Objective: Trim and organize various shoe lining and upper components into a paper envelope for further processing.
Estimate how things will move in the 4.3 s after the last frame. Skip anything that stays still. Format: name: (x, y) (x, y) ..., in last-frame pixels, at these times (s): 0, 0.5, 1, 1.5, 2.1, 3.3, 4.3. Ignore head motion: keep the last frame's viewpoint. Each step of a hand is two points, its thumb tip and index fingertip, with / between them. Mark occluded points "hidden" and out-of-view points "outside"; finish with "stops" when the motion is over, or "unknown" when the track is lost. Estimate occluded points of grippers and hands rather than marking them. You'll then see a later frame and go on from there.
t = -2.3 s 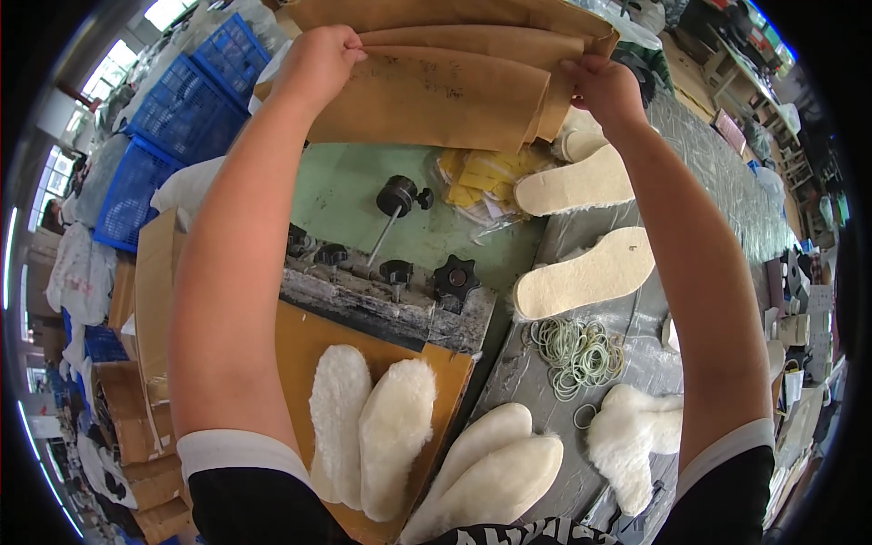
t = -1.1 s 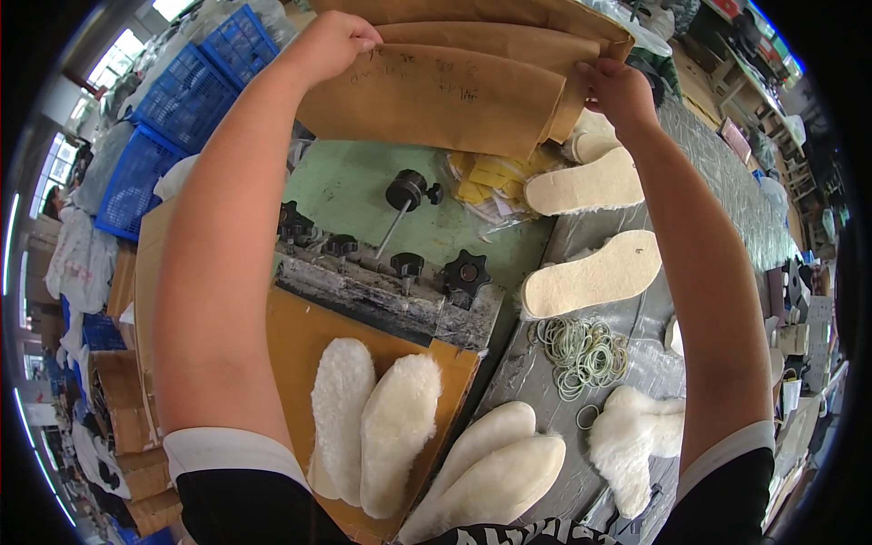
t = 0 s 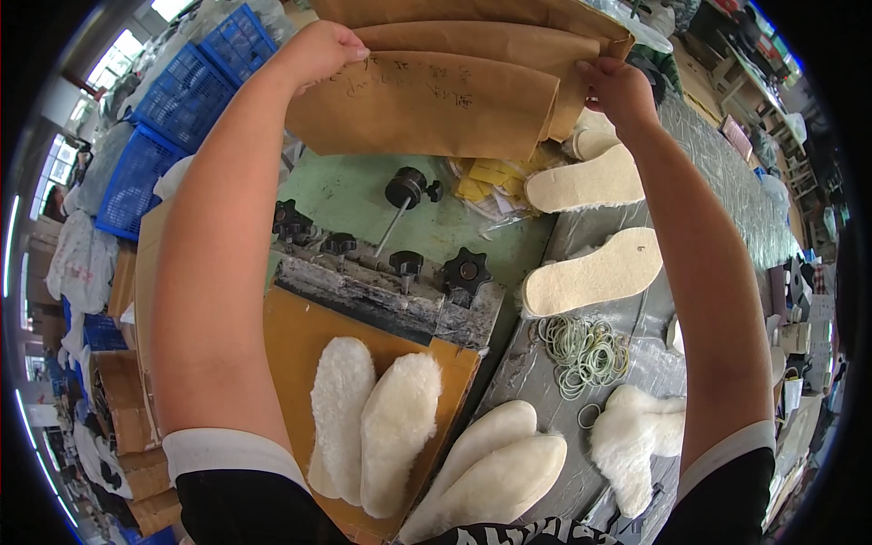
brown paper envelope with small handwriting: (429, 105) (419, 118) (473, 246) (473, 246) (473, 246) hidden hidden
folded brown envelope with white button and form: (484, 41) (474, 52) (474, 80) (451, 176) (459, 177) (367, 364) (393, 369)
worn brown envelope marked 39-46: (484, 11) (475, 10) (456, 11) (484, 52) (491, 49) (484, 141) (484, 141)
left hand: (362, 54)/(360, 58) (357, 77)/(357, 80) (399, 77)/(389, 46) (408, 201)/(406, 204) (395, 227)/(399, 221) (355, 412)/(343, 385) (260, 457)/(272, 420)
right hand: (575, 67)/(576, 71) (576, 68)/(575, 72) (570, 76)/(572, 77) (582, 82)/(582, 77) (592, 89)/(588, 76) (493, 536)/(496, 534) (470, 521)/(468, 517)

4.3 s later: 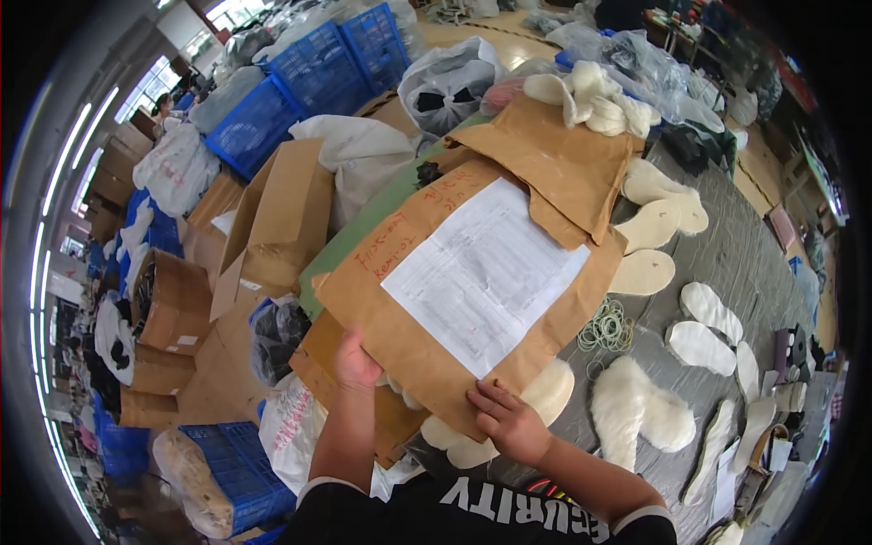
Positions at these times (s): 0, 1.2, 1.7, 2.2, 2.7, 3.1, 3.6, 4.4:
folded brown envelope with white button and form: (470, 286) (497, 249) (493, 271) (519, 218) (525, 199) (590, 192) stops
worn brown envelope marked 39-46: (559, 161) (559, 161) (559, 153) (580, 94) (584, 101) (584, 101) (603, 100) (547, 184)
left hand: (346, 319)/(367, 299) (476, 266)/(495, 254) (467, 275)/(480, 264) (510, 224)/(520, 211) (516, 234)/(523, 204) (502, 114)/(477, 97) (514, 63)/(511, 67) (418, 142)/(421, 141)
right hand: (485, 427)/(486, 420) (592, 263)/(595, 256) (601, 189)/(593, 180) (657, 112)/(658, 114) (666, 115)/(662, 117) (666, 115)/(662, 117) (684, 115)/(682, 121) (582, 255)/(577, 225)

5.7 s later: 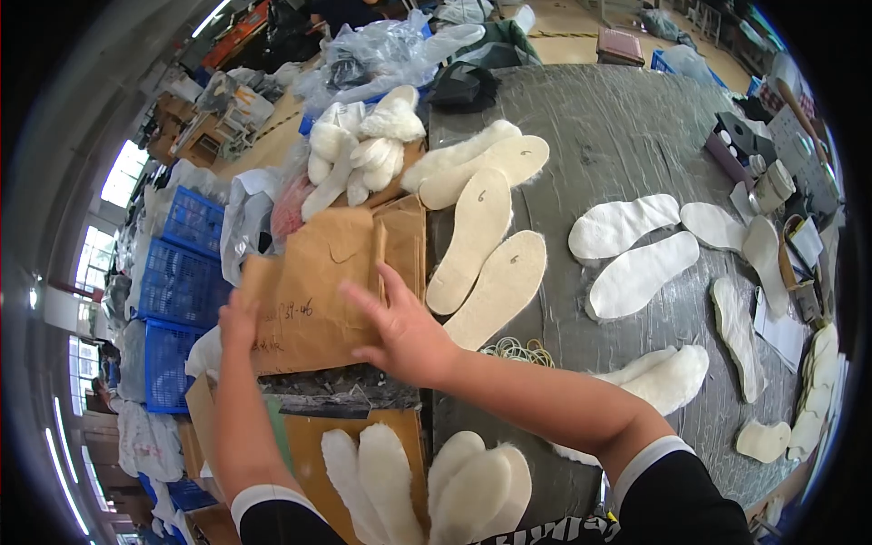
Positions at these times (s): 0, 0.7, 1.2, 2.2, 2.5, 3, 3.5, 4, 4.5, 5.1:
worn brown envelope marked 39-46: (316, 293) (341, 306) (325, 312) (365, 303) (352, 316) (349, 312) (284, 341) stops
brown envelope with white form and red writing: (398, 180) (390, 180) (333, 185) (348, 213) (388, 168) (392, 202) (348, 254) (301, 297) (350, 542) outside
white fluffy insole: (456, 154) (456, 154) (456, 154) (456, 154) (456, 154) (456, 154) (456, 154) (456, 154) (456, 154) (566, 316)
left hand: (246, 308)/(229, 293) (335, 215)/(335, 215) (249, 179)/(256, 170) (364, 188)/(363, 191) (326, 174)/(327, 175) (320, 238)/(324, 235) (351, 317)/(357, 302) (263, 389)/(256, 376) (335, 510)/(335, 478) outside
right hand: (354, 352)/(343, 294) (385, 380)/(361, 365) (389, 377)/(362, 362) (387, 394)/(365, 357) (389, 390)/(364, 355) (402, 384)/(377, 338) (399, 217)/(398, 225) (382, 258)/(374, 256) (445, 440)/(433, 402) (580, 415)/(580, 388)

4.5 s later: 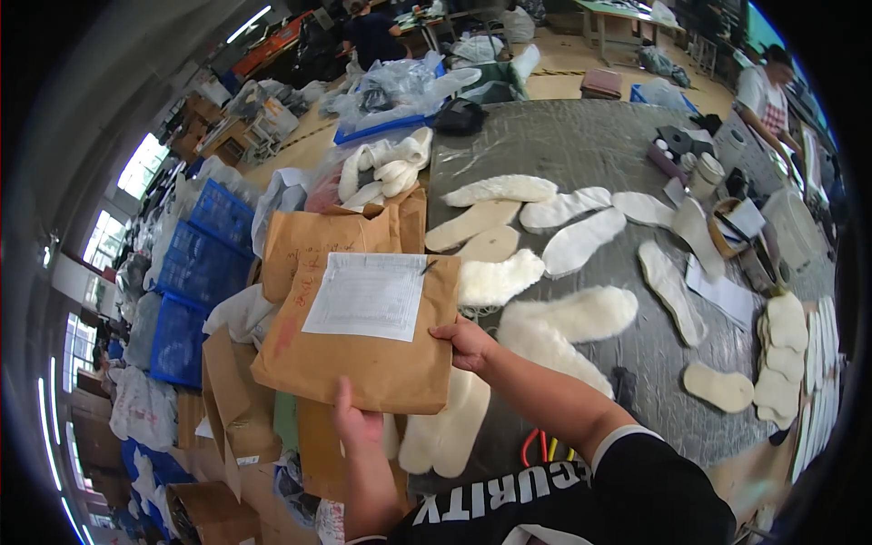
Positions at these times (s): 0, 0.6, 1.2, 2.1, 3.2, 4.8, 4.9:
brown envelope with white form and red writing: (361, 327) (393, 428) (403, 401) (619, 412) (612, 542) outside outside
white fluffy insole: (497, 279) (534, 294) (395, 178) (395, 178) hidden hidden hidden
left hand: (340, 380)/(344, 364) (381, 485)/(374, 467) (382, 475)/(373, 453) (564, 395)/(570, 378) (614, 524)/(626, 521) (649, 537)/(660, 527) (660, 531)/(669, 521)
right hand: (429, 332)/(423, 310) (529, 329)/(531, 314) (427, 264)/(439, 257) (663, 432)/(657, 416) outside outside outside

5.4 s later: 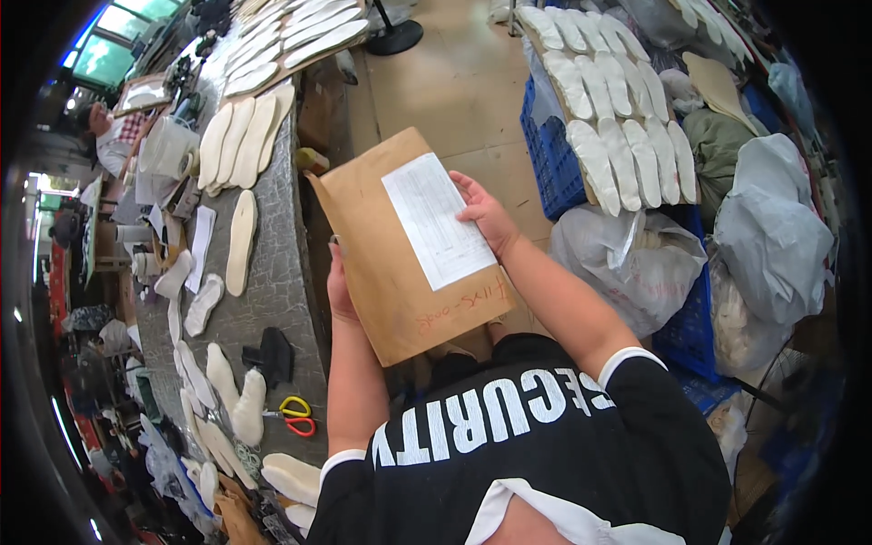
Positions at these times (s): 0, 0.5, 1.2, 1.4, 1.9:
brown envelope with white form and red writing: (411, 248) (404, 220) (382, 296) (363, 300) (326, 320)
left hand: (340, 244)/(376, 225) (306, 207)/(325, 192) (325, 312)/(344, 300) (329, 308)/(341, 309) (299, 342)/(260, 312)
right hand: (460, 220)/(446, 176) (441, 178)/(425, 135) (374, 310)/(380, 295) (367, 277)/(377, 269) (338, 230)/(342, 223)

